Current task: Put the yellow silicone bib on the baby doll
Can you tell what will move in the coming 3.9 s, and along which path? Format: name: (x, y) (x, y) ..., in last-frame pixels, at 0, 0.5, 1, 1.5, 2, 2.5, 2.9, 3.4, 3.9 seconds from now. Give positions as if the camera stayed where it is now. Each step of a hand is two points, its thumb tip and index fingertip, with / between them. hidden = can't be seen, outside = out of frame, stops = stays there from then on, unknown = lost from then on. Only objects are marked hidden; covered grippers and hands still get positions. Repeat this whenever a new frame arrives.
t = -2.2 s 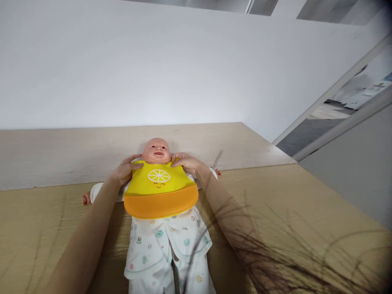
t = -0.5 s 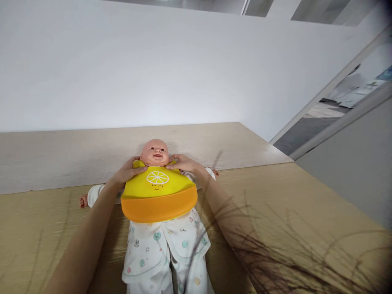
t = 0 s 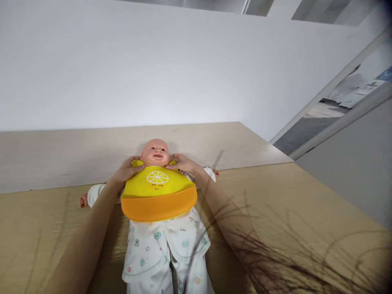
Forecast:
left hand: (148, 166)/(143, 160) (148, 167)/(142, 164) (144, 168)/(143, 167) (145, 169)/(145, 170) (144, 168)/(141, 168) (144, 167)/(140, 168) (143, 168)/(141, 171) (162, 203)/(163, 184) (171, 219)/(175, 211)
right hand: (166, 169)/(166, 163) (164, 168)/(166, 163) (166, 168)/(167, 167) (170, 169)/(163, 169) (168, 169)/(165, 169) (167, 166)/(169, 169) (168, 166)/(169, 168) (169, 163)/(167, 164) (170, 161)/(168, 162)

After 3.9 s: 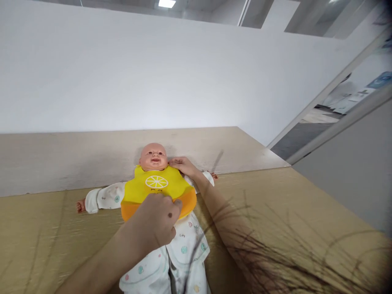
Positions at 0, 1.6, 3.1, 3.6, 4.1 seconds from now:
left hand: (170, 224)/(174, 215) (172, 225)/(175, 231) (152, 188)/(152, 191) (135, 158)/(135, 159) (135, 158)/(141, 160)
right hand: (169, 165)/(167, 166) (168, 166)/(163, 165) (169, 166)/(164, 166) (167, 157)/(165, 161) (170, 154)/(162, 159)

